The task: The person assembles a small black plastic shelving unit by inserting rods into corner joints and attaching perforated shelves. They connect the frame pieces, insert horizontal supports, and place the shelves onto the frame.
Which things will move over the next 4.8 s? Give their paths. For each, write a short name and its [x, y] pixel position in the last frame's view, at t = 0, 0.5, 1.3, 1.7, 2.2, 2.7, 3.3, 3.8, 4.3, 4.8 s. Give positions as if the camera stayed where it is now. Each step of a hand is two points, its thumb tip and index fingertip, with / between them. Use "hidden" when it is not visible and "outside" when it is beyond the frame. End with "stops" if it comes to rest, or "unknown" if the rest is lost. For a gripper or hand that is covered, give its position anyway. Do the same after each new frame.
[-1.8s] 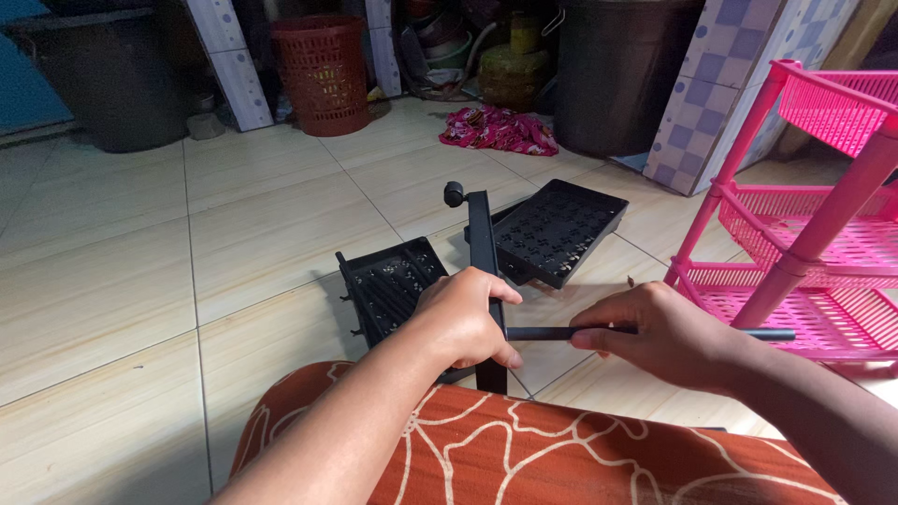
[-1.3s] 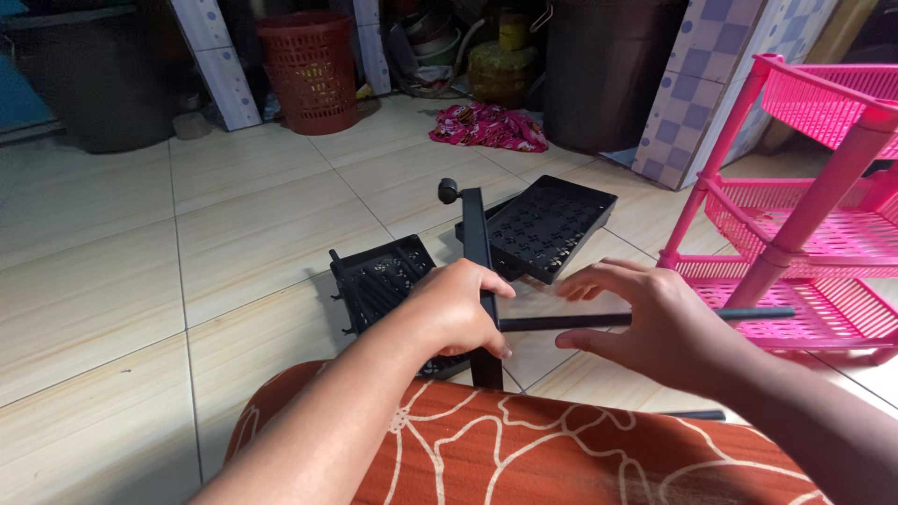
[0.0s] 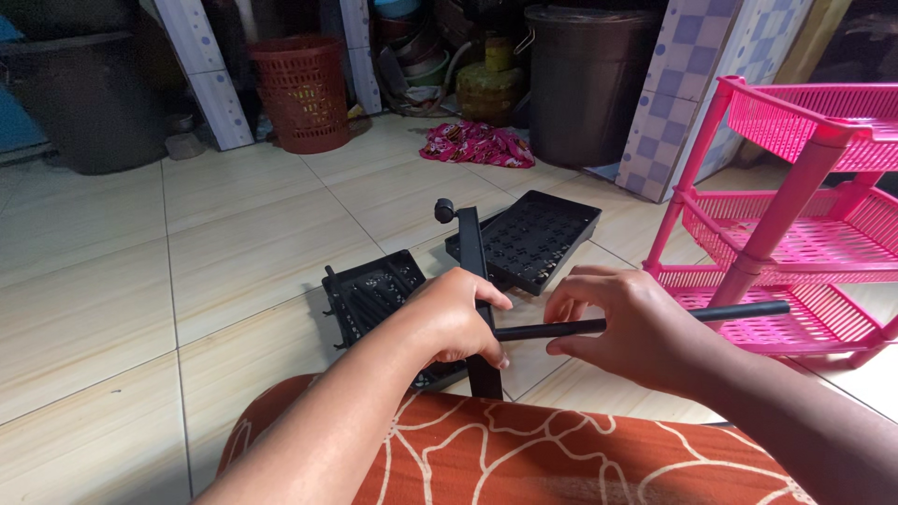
black plastic shelf base with caster wheels: [477, 295] [485, 299] [487, 293] [490, 295] [494, 296] [496, 296] [500, 303] stops
black rod: [641, 321] [648, 312] [651, 294] [654, 295] [660, 311] [657, 259] [659, 247] [659, 244] [670, 264] [672, 268]
left hand: [503, 372]/[507, 308] [510, 357]/[486, 252] [514, 324]/[493, 314] [517, 319]/[491, 297] [517, 327]/[488, 297] [520, 289]/[496, 289] [532, 275]/[488, 273] [529, 274]/[491, 283] [530, 282]/[488, 272] [532, 291]/[492, 282]
right hand: [550, 356]/[554, 317] [552, 342]/[555, 310] [558, 313]/[556, 290] [558, 310]/[547, 284] [553, 312]/[550, 315] [577, 279]/[583, 255] [584, 262]/[581, 237] [579, 274]/[588, 241] [575, 275]/[569, 249] [574, 288]/[575, 243]

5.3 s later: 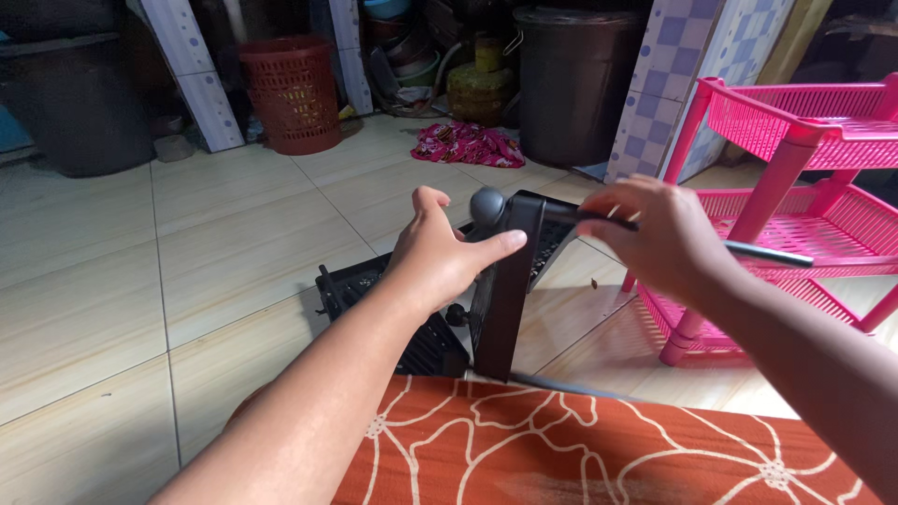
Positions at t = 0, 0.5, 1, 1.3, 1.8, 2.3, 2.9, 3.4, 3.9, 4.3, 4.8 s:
black plastic shelf base with caster wheels: [505, 285] [553, 189] [528, 338] [525, 346] [524, 354] [520, 362] [521, 313] [517, 325] stops
black rod: [673, 237] [781, 126] [737, 228] [727, 235] [728, 240] [742, 263] [721, 231] [708, 239] [701, 242] [706, 244] [713, 237]
left hand: [523, 237]/[446, 199] [487, 258]/[428, 220] [537, 215]/[479, 189] [580, 264]/[525, 230] [572, 281]/[530, 279] [570, 289]/[547, 272] [553, 248]/[545, 220] [534, 235]/[535, 222] [531, 241]/[531, 224] stops
right hand: [583, 232]/[587, 213] [664, 114]/[674, 92] [615, 235]/[615, 207] [601, 246]/[604, 218] [590, 258]/[588, 230] [581, 258]/[569, 240] [599, 239]/[602, 212] [588, 247]/[594, 222] [595, 253]/[595, 231] [591, 251]/[587, 221] [588, 250]/[587, 206]

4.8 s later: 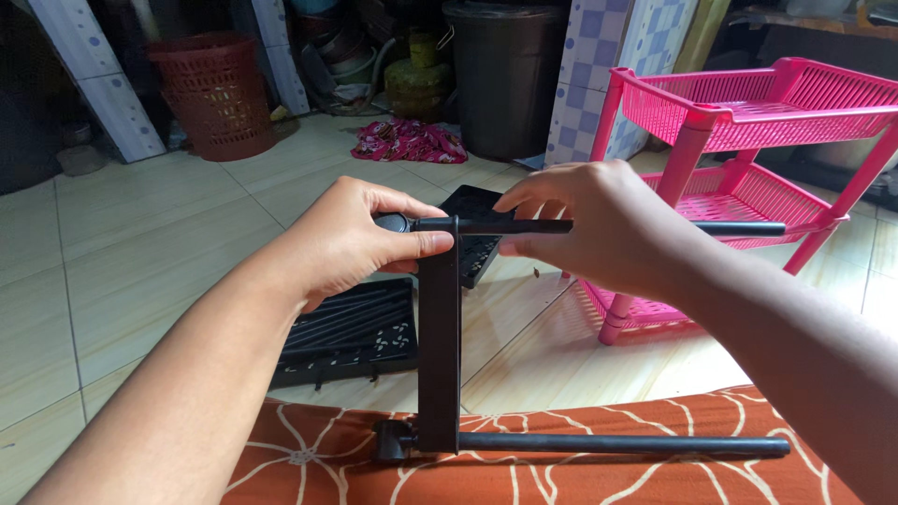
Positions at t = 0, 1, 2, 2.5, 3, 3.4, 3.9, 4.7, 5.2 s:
black plastic shelf base with caster wheels: [439, 334] [437, 344] [435, 346] [432, 349] [429, 349] [430, 351] stops
black rod: [620, 227] [623, 236] [621, 237] [618, 242] [624, 240] [619, 247] [621, 241] [629, 232] [623, 245]
right hand: [503, 248]/[501, 202] [495, 248]/[497, 241] [500, 260]/[492, 225] [495, 246]/[507, 263] [483, 259]/[483, 232] [488, 234]/[495, 274] [489, 257]/[489, 239] [500, 264]/[495, 224] [488, 248]/[496, 271]

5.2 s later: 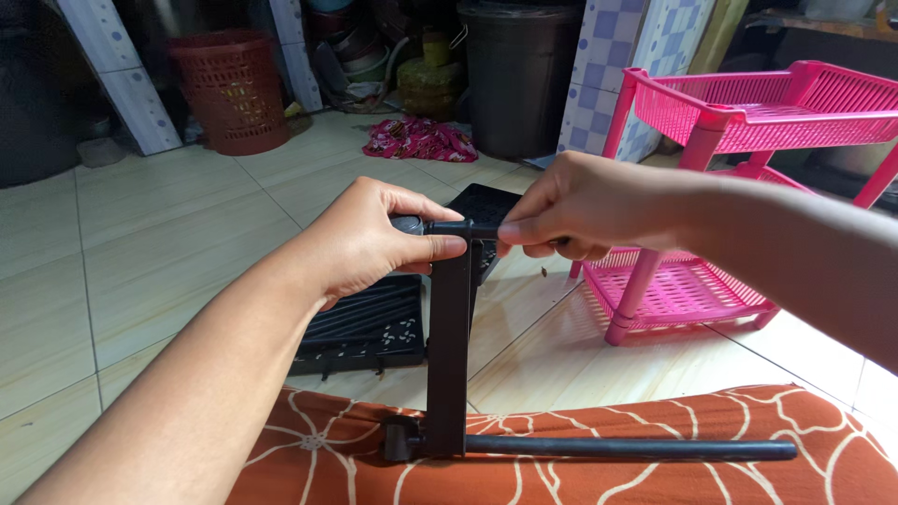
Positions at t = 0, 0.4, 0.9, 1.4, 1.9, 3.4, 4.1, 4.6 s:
black plastic shelf base with caster wheels: [449, 338] [453, 335] [451, 338] [474, 289] [478, 108] [480, 245] [505, 257] [501, 257]
black rod: [634, 236] [637, 227] [636, 236] [666, 192] [680, 215] hidden hidden hidden
black rod: hidden hidden hidden hidden hidden [283, 330] [382, 191] [536, 180]
left hand: [462, 246]/[464, 225] [460, 247]/[465, 222] [461, 248]/[464, 226] [510, 204]/[500, 154] [528, 244]/[524, 158] [348, 325]/[358, 321] [369, 37]/[398, 82] [410, 20]/[440, 48]
right hand: [502, 237]/[509, 261] [502, 248]/[505, 231] [497, 224]/[506, 263] [497, 107]/[501, 180] [510, 90]/[492, 52] [477, 369]/[477, 354] [484, 383]/[491, 372] [563, 178]/[551, 202]

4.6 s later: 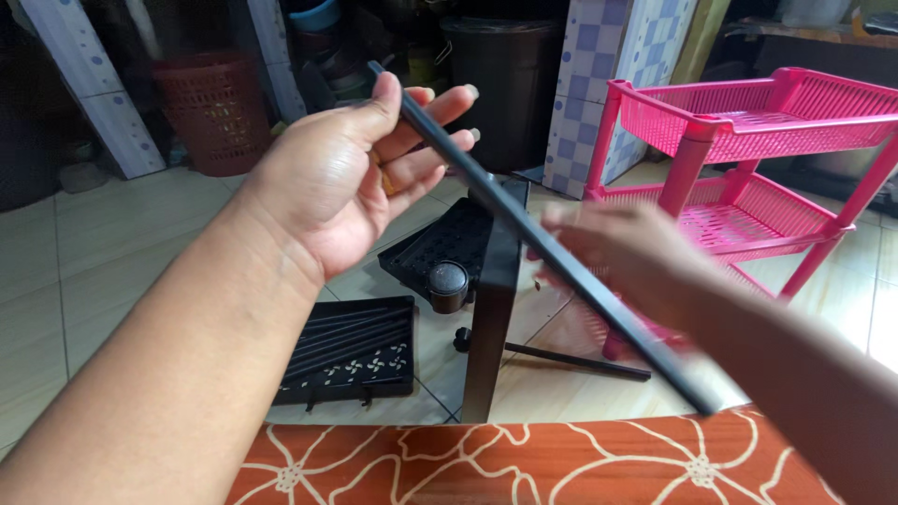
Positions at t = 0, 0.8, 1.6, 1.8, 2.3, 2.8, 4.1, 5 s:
black plastic shelf base with caster wheels: [494, 297] [466, 298] [446, 298] [446, 299] [454, 301] [457, 299] stops
black rod: [526, 229] [653, 284] [633, 295] [631, 280] [638, 298] [650, 304] [653, 298] [657, 295]
left hand: [389, 71]/[421, 98] [463, 293]/[433, 263] [439, 293]/[419, 276] [441, 296]/[421, 281] [450, 305]/[434, 288] [457, 304]/[438, 287] [458, 302]/[434, 284] [465, 299]/[436, 275]
right hand: [555, 216]/[543, 239] [645, 304]/[626, 272] [557, 312]/[545, 282] [558, 299]/[548, 267] [559, 300]/[559, 315] [557, 319]/[560, 272] [616, 318]/[598, 283] [606, 312]/[602, 267]

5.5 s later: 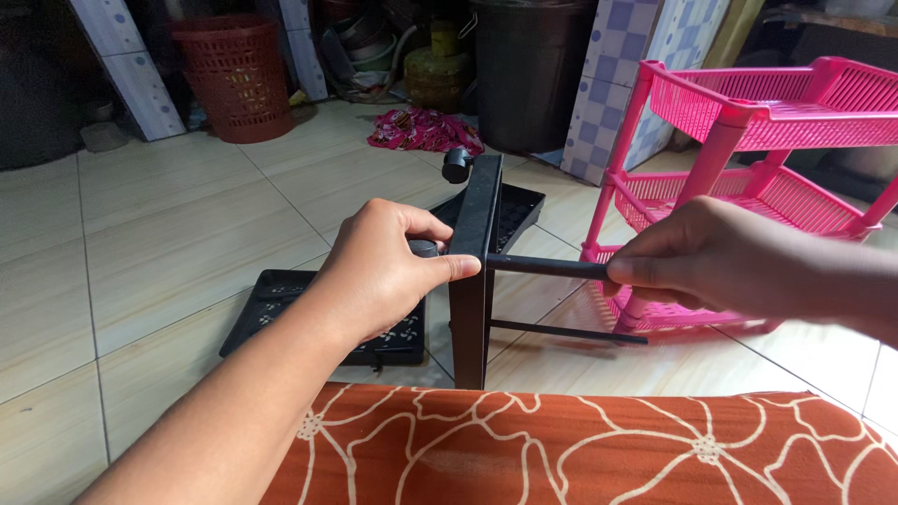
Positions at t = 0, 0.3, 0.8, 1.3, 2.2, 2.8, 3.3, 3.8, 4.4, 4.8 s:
black plastic shelf base with caster wheels: [474, 269] [476, 271] [490, 275] [495, 277] [457, 266] [456, 273] [465, 274] [467, 270] stops
black rod: [673, 278] [682, 277] [687, 291] [694, 300] [654, 267] [656, 272] [662, 295] [659, 285] [655, 299] [660, 310]
left hand: [477, 270]/[454, 251] [479, 274]/[456, 257] [500, 281]/[476, 261] [506, 281]/[484, 261] [451, 261]/[434, 249] [443, 276]/[427, 270] [454, 272]/[439, 250] [459, 267]/[442, 250] stops
right hand: [624, 279]/[624, 290] [600, 289]/[588, 260] [576, 302]/[580, 294] [577, 299]/[577, 307] [577, 267]/[579, 278] [618, 295]/[611, 254] [626, 287]/[647, 314] [635, 304]/[629, 271] [634, 312]/[629, 313] [634, 289]/[647, 336]

